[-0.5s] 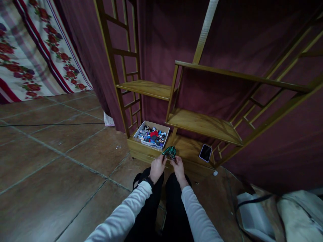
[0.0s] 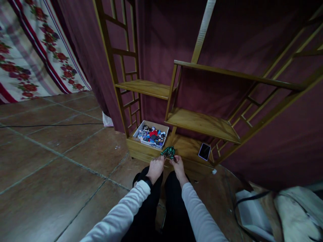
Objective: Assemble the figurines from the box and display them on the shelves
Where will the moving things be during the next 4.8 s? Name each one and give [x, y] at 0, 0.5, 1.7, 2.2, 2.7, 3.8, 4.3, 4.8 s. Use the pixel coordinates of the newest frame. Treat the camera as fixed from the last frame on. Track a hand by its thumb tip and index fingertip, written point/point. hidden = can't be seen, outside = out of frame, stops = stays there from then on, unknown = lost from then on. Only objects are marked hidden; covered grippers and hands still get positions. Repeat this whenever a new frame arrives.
green and brown dinosaur figurines: [170, 153] [169, 152] [168, 151] [163, 149] [165, 149] [172, 151] [168, 153] [167, 151]
left hand: [165, 160]/[165, 159] [165, 160]/[164, 158] [165, 159]/[164, 158] [162, 155]/[162, 157] [164, 156]/[163, 157] [168, 157]/[168, 159] [167, 157]/[169, 156] [167, 153]/[167, 154]

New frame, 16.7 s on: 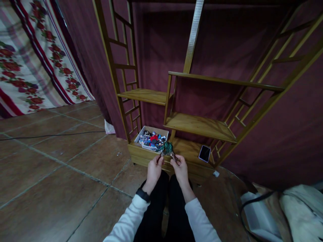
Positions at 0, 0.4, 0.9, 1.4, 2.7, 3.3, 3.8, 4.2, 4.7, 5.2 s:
green and brown dinosaur figurines: [167, 149] [164, 148] [169, 148] [172, 150] [165, 148] [170, 146] [174, 149] [175, 152] [173, 149] [171, 149]
left hand: [164, 158]/[164, 157] [163, 157]/[164, 159] [167, 159]/[165, 159] [171, 160]/[166, 161] [167, 159]/[167, 157] [169, 157]/[164, 152] [164, 155]/[165, 152] [168, 158]/[170, 159] stops
right hand: [172, 160]/[175, 156] [169, 161]/[171, 155] [175, 158]/[176, 155] [174, 156]/[177, 155] [170, 159]/[170, 153] [175, 154]/[178, 150] [177, 157]/[175, 155] [173, 160]/[166, 162] [173, 158]/[167, 159] [176, 157]/[177, 157]

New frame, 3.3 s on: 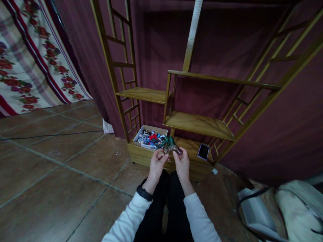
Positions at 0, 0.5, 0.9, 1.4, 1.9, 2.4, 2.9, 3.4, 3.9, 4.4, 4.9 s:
green and brown dinosaur figurines: [170, 145] [174, 147] [174, 151] [173, 147] [171, 148] [166, 149] [165, 144] [167, 142] [171, 142] stops
left hand: [169, 155]/[164, 151] [164, 153]/[165, 151] [168, 157]/[170, 157] [168, 153]/[170, 154] [167, 155]/[168, 150] [167, 156]/[166, 150] [165, 153]/[163, 147] [166, 151]/[161, 147] [170, 152]/[166, 148] stops
right hand: [175, 153]/[178, 148] [177, 155]/[174, 154] [173, 159]/[166, 161] [173, 156]/[167, 157] [176, 155]/[177, 155] [176, 158]/[173, 153] [175, 156]/[174, 151] [173, 153]/[176, 148] [175, 150]/[176, 149] [175, 149]/[178, 148] [175, 150]/[175, 149]

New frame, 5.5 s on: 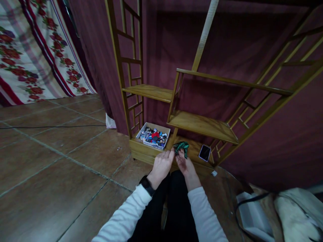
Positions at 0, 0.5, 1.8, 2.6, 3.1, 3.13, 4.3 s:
green and brown dinosaur figurines: [181, 148] [187, 153] [178, 143] [185, 138] [191, 146] [192, 146] [176, 149]
left hand: [173, 158]/[175, 152] [177, 160]/[181, 153] [178, 153]/[177, 150] [181, 147]/[179, 143] [183, 155]/[186, 149] [184, 155]/[187, 149] [170, 156]/[170, 153]
right hand: [179, 152]/[179, 151] [184, 156]/[183, 154] [182, 156]/[181, 149] [187, 148]/[187, 145] [185, 149]/[185, 146] [185, 150]/[185, 146] [178, 157]/[178, 156]

